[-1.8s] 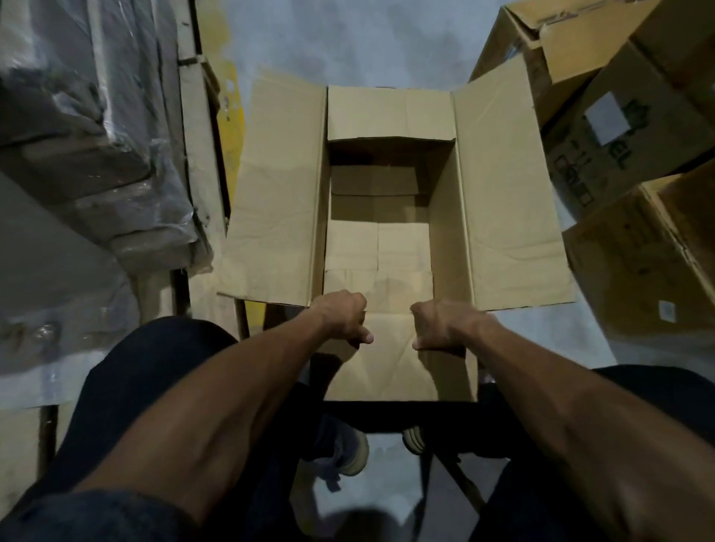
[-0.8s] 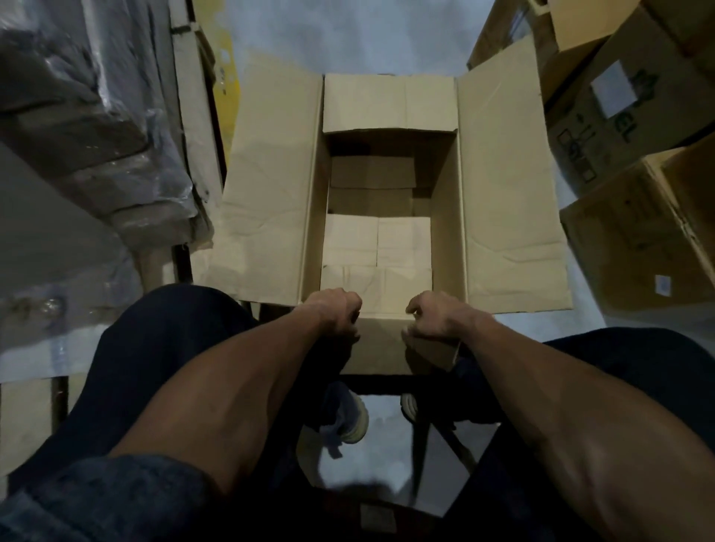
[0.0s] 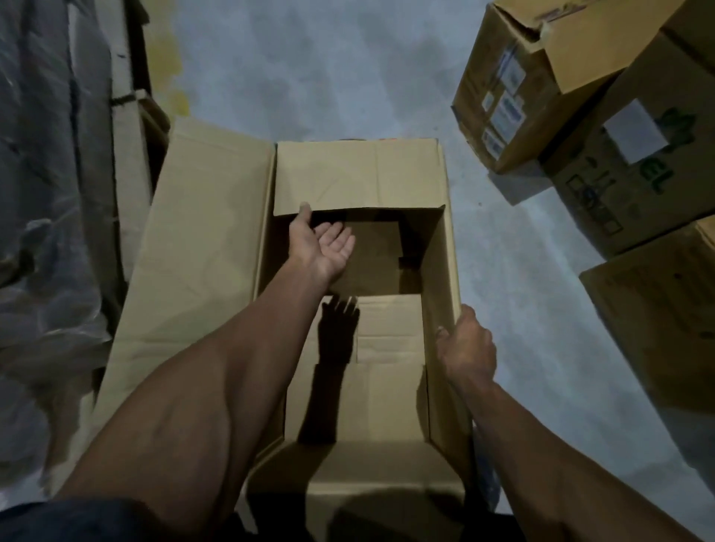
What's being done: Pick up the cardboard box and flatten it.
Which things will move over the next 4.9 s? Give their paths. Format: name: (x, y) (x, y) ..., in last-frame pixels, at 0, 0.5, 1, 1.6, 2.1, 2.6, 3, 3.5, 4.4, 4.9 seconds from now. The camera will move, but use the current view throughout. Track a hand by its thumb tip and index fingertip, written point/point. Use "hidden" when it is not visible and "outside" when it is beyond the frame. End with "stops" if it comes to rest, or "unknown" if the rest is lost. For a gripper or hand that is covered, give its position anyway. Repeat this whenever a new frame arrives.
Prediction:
cardboard box with orange tape and hazard label: (360, 313) (358, 287) (358, 294) (356, 297) (358, 304) (360, 311) (358, 288) (364, 309) (368, 261) (369, 267)
left hand: (314, 205)/(335, 225) (313, 86)/(324, 115) (354, 162)/(352, 148) (357, 175)/(349, 135) (266, 327)/(228, 284) (270, 334)/(263, 330) (236, 311)/(228, 305) (207, 324)/(184, 325) (435, 416)/(402, 381) (434, 415)/(402, 408)
right hand: (441, 329)/(461, 311) (440, 330)/(459, 309) (434, 326)/(455, 307) (438, 326)/(457, 307) (441, 330)/(465, 312) (448, 355)/(462, 324) (493, 329)/(508, 298) (553, 362)/(550, 321) (591, 306)/(577, 248) (572, 296)/(576, 236)

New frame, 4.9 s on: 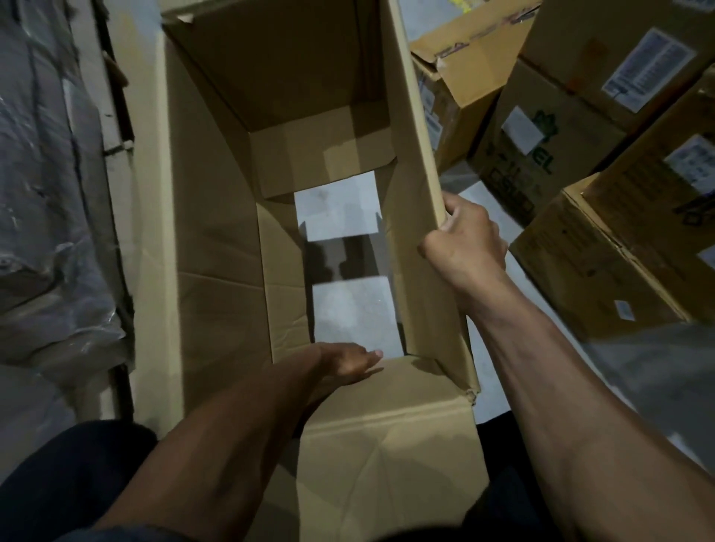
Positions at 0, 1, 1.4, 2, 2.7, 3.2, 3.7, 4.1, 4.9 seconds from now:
cardboard box with orange tape and hazard label: (313, 240) (345, 236) (329, 241) (336, 253) (335, 279) (314, 237) (331, 245) (343, 262) (480, 225)
left hand: (382, 351)/(363, 358) (234, 284)/(223, 233) (197, 288)/(192, 235) (217, 299)/(195, 237) (314, 230)/(297, 180) (360, 233)/(350, 210) (353, 223)/(342, 194) (242, 231)/(189, 175) (403, 318)/(385, 251)
right hand: (427, 229)/(426, 194) (454, 243)/(459, 208) (446, 250)/(453, 208) (438, 232)/(464, 207) (442, 235)/(457, 211) (426, 224)/(437, 196) (434, 221)/(444, 201) (457, 205)/(472, 187) (553, 157)/(568, 147)

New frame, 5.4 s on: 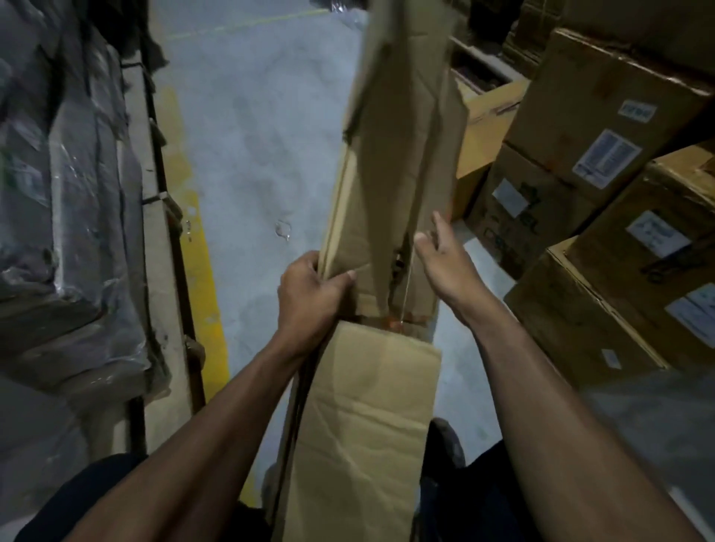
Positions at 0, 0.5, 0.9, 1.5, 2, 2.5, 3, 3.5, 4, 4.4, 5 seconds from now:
cardboard box with orange tape and hazard label: (380, 291) (298, 194) (327, 228) (363, 236) (330, 274) (312, 256) (285, 102) hidden hidden hidden hidden
left hand: (355, 272)/(343, 271) (256, 178)/(240, 182) (243, 197)/(242, 194) (299, 218)/(319, 223) (297, 351)/(317, 358) (275, 303)/(267, 302) (251, 236)/(240, 245) outside unknown
right hand: (415, 227)/(434, 209) (414, 292)/(437, 296) (420, 271)/(422, 269) (415, 268)/(428, 257) (400, 287)/(418, 276) (387, 285)/(401, 273) (386, 200)/(403, 191) outside unknown

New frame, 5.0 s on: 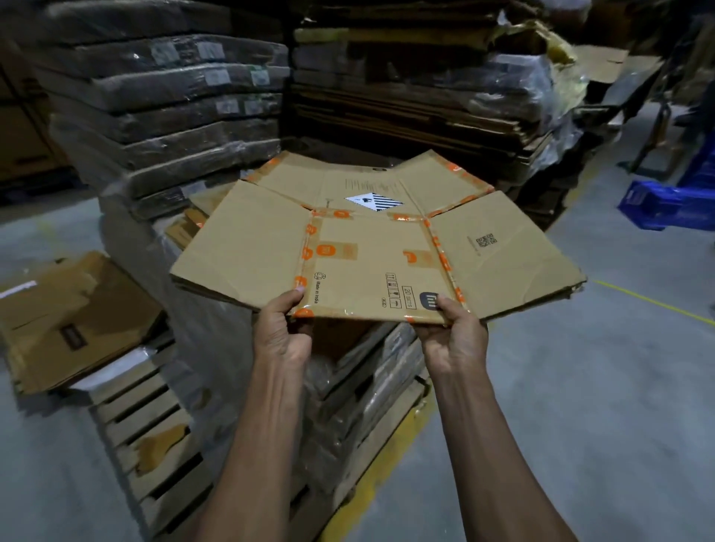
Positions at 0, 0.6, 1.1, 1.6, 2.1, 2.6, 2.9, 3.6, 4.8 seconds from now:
cardboard box with orange tape and hazard label: (371, 229) (346, 158) (328, 201) (333, 202) (338, 202) (336, 205) (334, 204) (320, 211) hidden
left hand: (309, 293)/(308, 285) (326, 204)/(322, 199) (339, 266)/(339, 270) (344, 268)/(345, 270) (350, 269)/(353, 273) (352, 273)/(341, 252) (350, 271)/(339, 251) (410, 297)/(404, 302) outside
right hand: (427, 299)/(432, 293) (391, 193)/(389, 191) (376, 243)/(376, 245) (383, 238)/(386, 240) (385, 243)/(391, 243) (386, 243)/(391, 244) (383, 242)/(388, 244) (455, 303)/(469, 307) unknown

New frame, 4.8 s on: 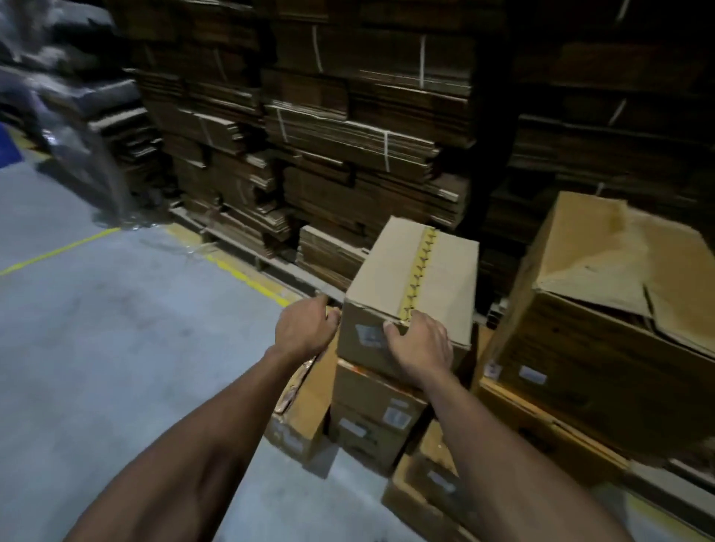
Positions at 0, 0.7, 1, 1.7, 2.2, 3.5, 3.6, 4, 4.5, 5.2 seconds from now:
pale cardboard box with yellow tape: (411, 293) (415, 273) (416, 278) (411, 274) (384, 308) outside outside outside outside outside
left hand: (335, 305)/(325, 300) (387, 258)/(369, 262) (393, 257)/(377, 263) (383, 252)/(373, 262) (340, 292)/(324, 301) outside outside outside outside (286, 518)/(269, 486)
right hand: (389, 318)/(413, 309) (443, 270)/(472, 272) (446, 278)/(477, 289) (442, 271)/(470, 282) (420, 294)/(451, 293) outside/(283, 526) outside/(286, 529) outside outside (347, 504)/(387, 465)

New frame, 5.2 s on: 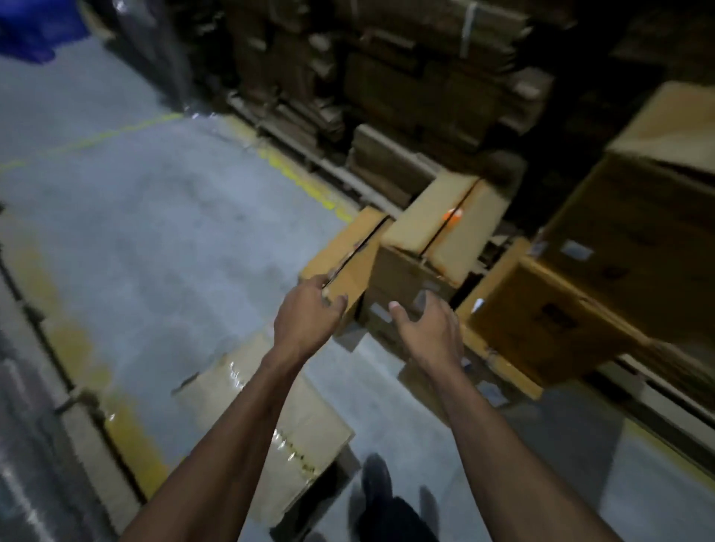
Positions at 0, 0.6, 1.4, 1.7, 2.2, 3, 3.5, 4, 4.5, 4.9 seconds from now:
brown boAt cardboard box with torn top: (648, 218) (648, 218) (658, 216) (653, 222) (665, 218) (558, 238) (403, 268) (326, 271) (296, 229) (262, 215)
left hand: (343, 292)/(329, 275) (653, 159)/(610, 137) (696, 124)/(642, 120) (696, 130)/(651, 129) (707, 124)/(676, 128) (597, 160)/(562, 164) (371, 220)/(339, 224) (274, 224)/(248, 230) (258, 184)/(234, 191) (218, 169)/(192, 185)
right hand: (392, 297)/(428, 286) outside outside outside outside (709, 164)/outside (483, 198)/(514, 192) (373, 209)/(411, 204) (322, 159)/(349, 152) (281, 151)/(307, 145)

